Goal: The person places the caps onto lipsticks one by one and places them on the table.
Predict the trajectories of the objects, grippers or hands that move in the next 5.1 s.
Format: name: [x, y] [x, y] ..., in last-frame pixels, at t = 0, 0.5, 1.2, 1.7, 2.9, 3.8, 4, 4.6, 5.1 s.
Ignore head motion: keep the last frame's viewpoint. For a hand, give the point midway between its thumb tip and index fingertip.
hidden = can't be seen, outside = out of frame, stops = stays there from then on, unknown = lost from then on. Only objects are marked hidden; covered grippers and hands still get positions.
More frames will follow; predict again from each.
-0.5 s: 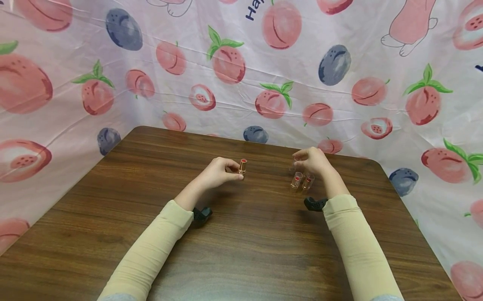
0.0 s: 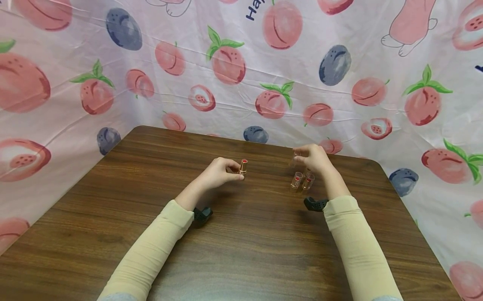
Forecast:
gold lipstick with red tip: [243, 168] [244, 168] [246, 168] [248, 169] [254, 172] stops
clear plastic lipstick cap: [294, 159] [293, 153] [293, 150] [291, 148] [275, 154] [265, 160] [264, 161] [260, 166] [259, 167]
left hand: [235, 174] [236, 175] [238, 175] [240, 176] [246, 179] stops
right hand: [285, 154] [286, 149] [287, 145] [286, 142] [272, 150] [262, 157] [260, 157] [255, 161] [253, 163]

